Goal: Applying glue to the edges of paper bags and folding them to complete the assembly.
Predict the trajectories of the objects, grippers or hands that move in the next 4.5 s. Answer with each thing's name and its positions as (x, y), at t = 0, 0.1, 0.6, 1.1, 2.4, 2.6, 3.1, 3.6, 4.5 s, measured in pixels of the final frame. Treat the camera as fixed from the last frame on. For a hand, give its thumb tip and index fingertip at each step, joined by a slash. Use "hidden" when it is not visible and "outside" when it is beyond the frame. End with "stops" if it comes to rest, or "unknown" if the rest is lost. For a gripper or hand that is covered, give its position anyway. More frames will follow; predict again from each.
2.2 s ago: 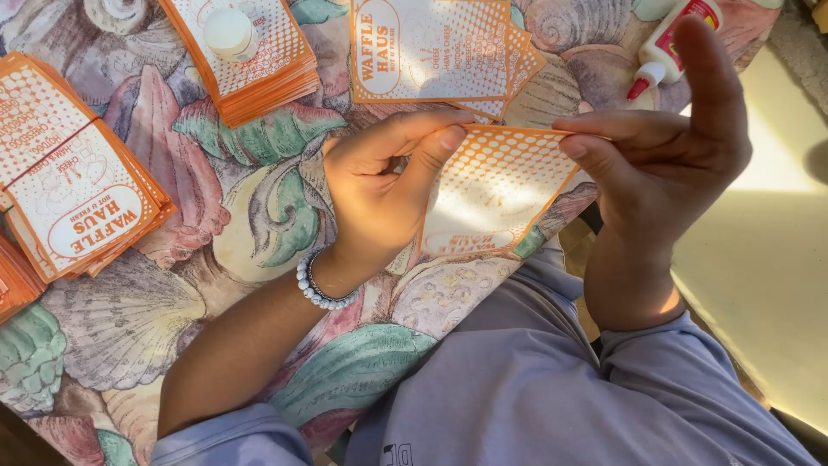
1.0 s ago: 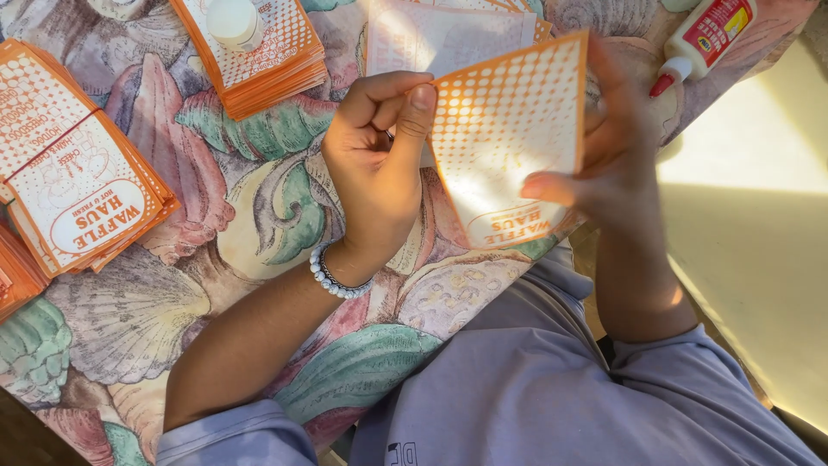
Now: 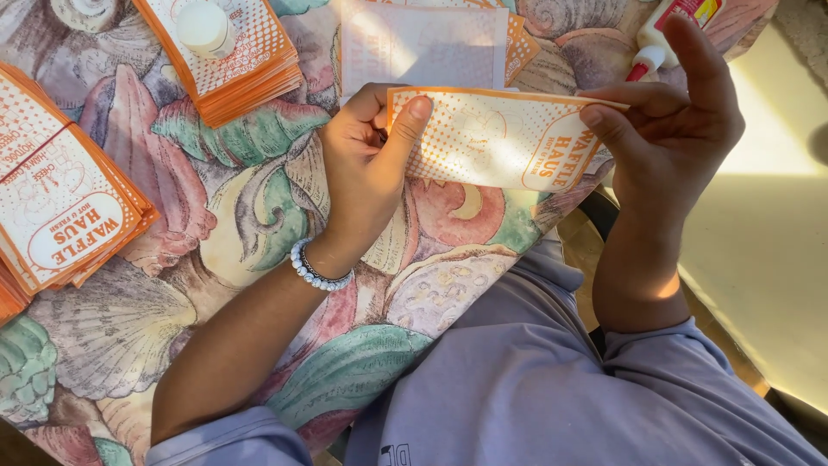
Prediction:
orange and white Waffle Haus paper bag: (498, 138) (497, 138) (503, 136) (523, 159) (500, 192) (508, 188) (517, 182) (710, 51) hidden
left hand: (422, 103)/(422, 112) (423, 99)/(419, 80) (417, 91)/(419, 97) (443, 115)/(441, 127) (464, 235)/(464, 187) (463, 234)/(464, 185) (475, 236)/(479, 185) (483, 240)/(477, 229) (424, 142)/(420, 94)
right hand: (581, 105)/(678, 25) (584, 104)/(678, 26) (595, 97)/(691, 19) (601, 99)/(635, 49) (546, 152)/(531, 145) (482, 177)/(465, 169) (620, 186)/(656, 132) (766, 9)/(786, 6) unknown

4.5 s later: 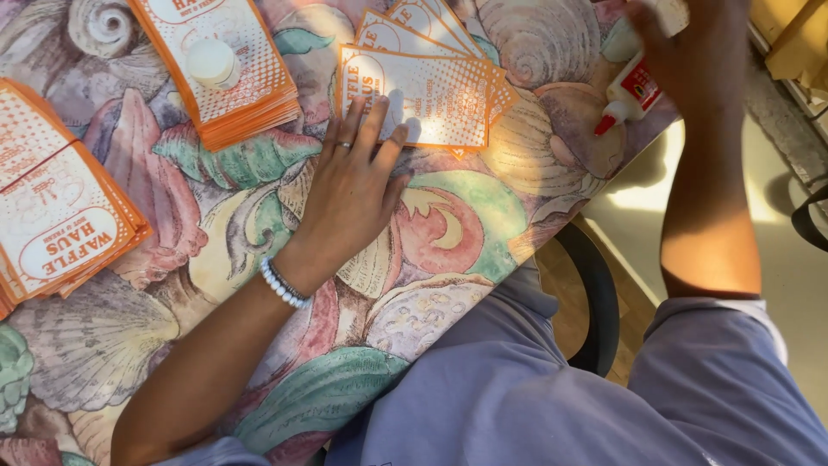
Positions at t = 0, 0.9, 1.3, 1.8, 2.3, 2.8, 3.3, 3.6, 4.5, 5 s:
orange and white Waffle Haus paper bag: (417, 98) (435, 89) (454, 124) (449, 162) (446, 163) (446, 168) (443, 171) (441, 169) stops
white glue bottle with red nozzle: (639, 85) (639, 85) (639, 85) (639, 85) (658, 81) (518, 214) (519, 241) (512, 240) (513, 249) (544, 221)
left hand: (407, 172)/(406, 128) (407, 132)/(432, 121) (401, 124)/(403, 138) (425, 186)/(449, 144) (450, 199)/(473, 143) (411, 233)/(468, 151) (408, 244)/(466, 154) (411, 248)/(465, 153) (419, 242)/(461, 148) (416, 243)/(460, 148)

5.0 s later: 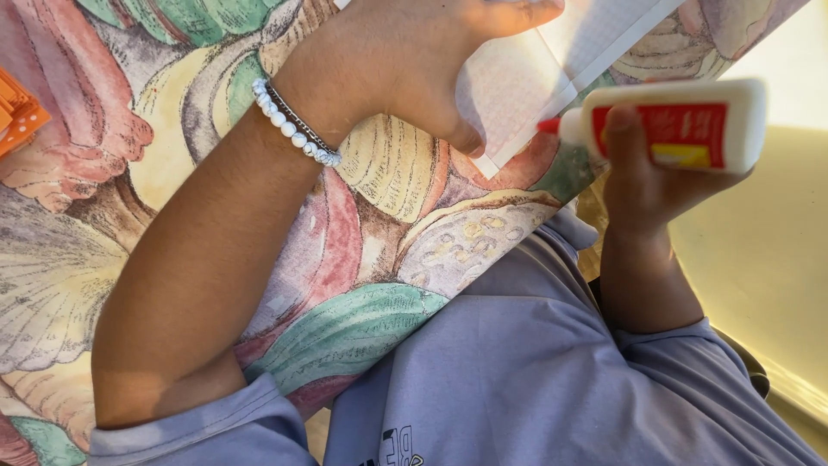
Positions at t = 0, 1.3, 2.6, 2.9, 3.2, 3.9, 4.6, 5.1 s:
orange and white Waffle Haus paper bag: (524, 36) (521, 33) (529, 25) (542, 52) (541, 45) (541, 26) stops
white glue bottle with red nozzle: (666, 127) (716, 87) (708, 91) (794, 84) (823, 92) (653, 157) (673, 141) (685, 141)
left hand: (465, 154)/(549, 4) (465, 156)/outside (461, 155)/(556, 11) (526, 155)/(563, 2) (555, 115)/(598, 35) (582, 43)/outside (517, 147)/(571, 59) (510, 148)/(570, 59)
right hand: (623, 103)/(658, 102) (676, 68)/(721, 68) (672, 73)/(708, 81) (783, 67)/(810, 87) (820, 76)/(827, 89) (594, 141)/(631, 129) (626, 121)/(655, 120) (637, 118)/(667, 115)

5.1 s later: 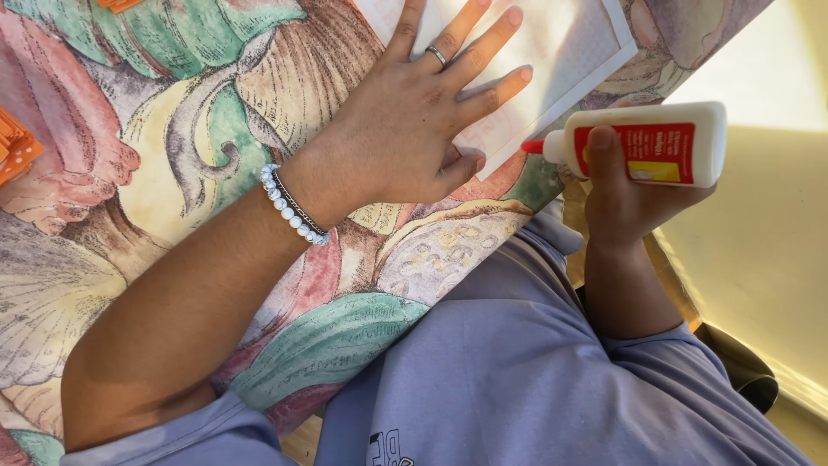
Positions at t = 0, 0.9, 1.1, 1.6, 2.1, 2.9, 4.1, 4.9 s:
orange and white Waffle Haus paper bag: (495, 45) (494, 44) (493, 42) (489, 40) (485, 39) (485, 37) (489, 46) (508, 82)
white glue bottle with red nozzle: (638, 146) (692, 101) (629, 137) (701, 75) (741, 57) (734, 62) outside outside
left hand: (479, 158)/(529, 73) (475, 156)/(529, 72) (477, 158)/(529, 72) (478, 159)/(528, 72) (479, 159)/(530, 71) (478, 158)/(530, 70) (469, 150)/(501, 102) (438, 53)/(405, 19)
right hand: (597, 125)/(627, 122) (654, 87)/(714, 100) (601, 114)/(633, 108) (670, 62)/(719, 69) (712, 42)/(757, 55) (720, 39)/(765, 60) outside (607, 58)/(621, 53)

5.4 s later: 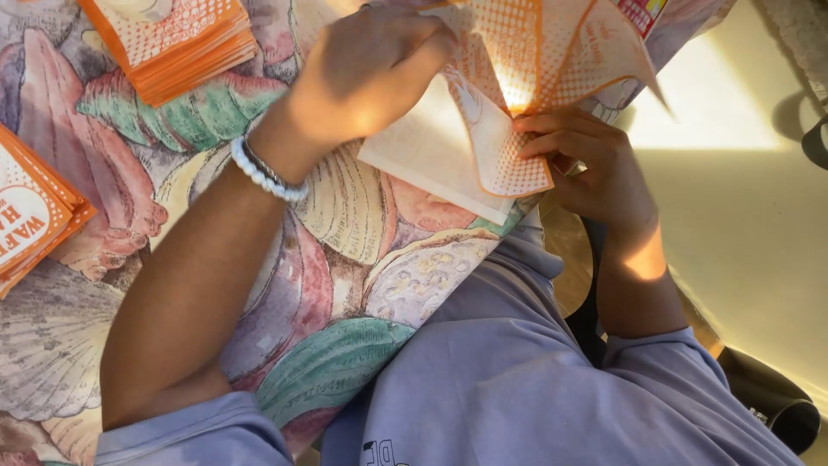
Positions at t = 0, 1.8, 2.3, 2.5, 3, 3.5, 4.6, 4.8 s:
orange and white Waffle Haus paper bag: (459, 153) (495, 152) (490, 162) (483, 162) (512, 137) (482, 63) (488, 71) (490, 72)
orange and white Waffle Haus paper bag: (550, 54) (455, 15) (460, 15) (511, 29) (501, 15) outside stops
left hand: (440, 47)/(426, 62) (472, 30)/(482, 33) (506, 123)/(504, 87) (506, 63)/(505, 27) (476, 25)/(498, 14) outside/(406, 18) outside outside
right hand: (542, 155)/(523, 154) (581, 18)/(592, 0) (560, 180)/(612, 122) (548, 171)/(604, 111) (586, 123)/(646, 56) (498, 4)/outside outside outside

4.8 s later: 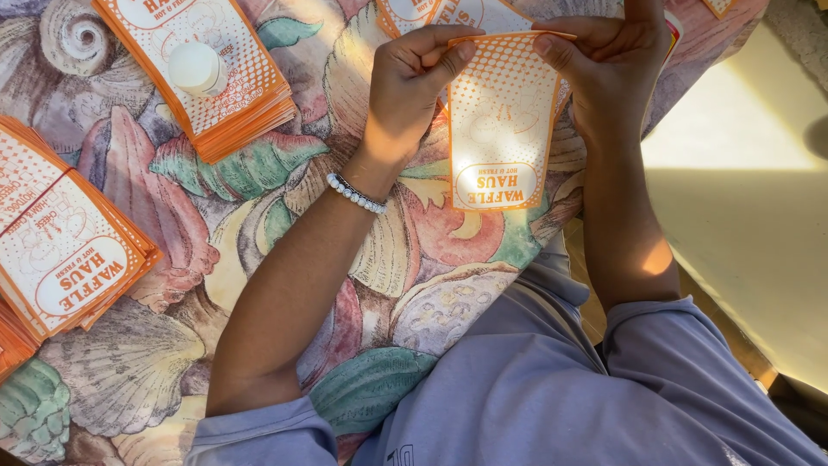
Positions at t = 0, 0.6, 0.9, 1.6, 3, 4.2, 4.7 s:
orange and white Waffle Haus paper bag: (503, 120) (495, 115) (495, 118) (495, 118) (519, 94) (528, 86) (532, 89)
left hand: (473, 47)/(480, 32) (459, 33)/(465, 21) (462, 39)/(467, 27) (466, 38)/(471, 23) (474, 46)/(473, 27) (460, 35)/(463, 39) (464, 39)/(464, 44)
right hand: (533, 38)/outside (539, 35)/outside (537, 37)/outside (494, 47)/(510, 6) (543, 88)/outside (595, 47)/outside (604, 45)/outside

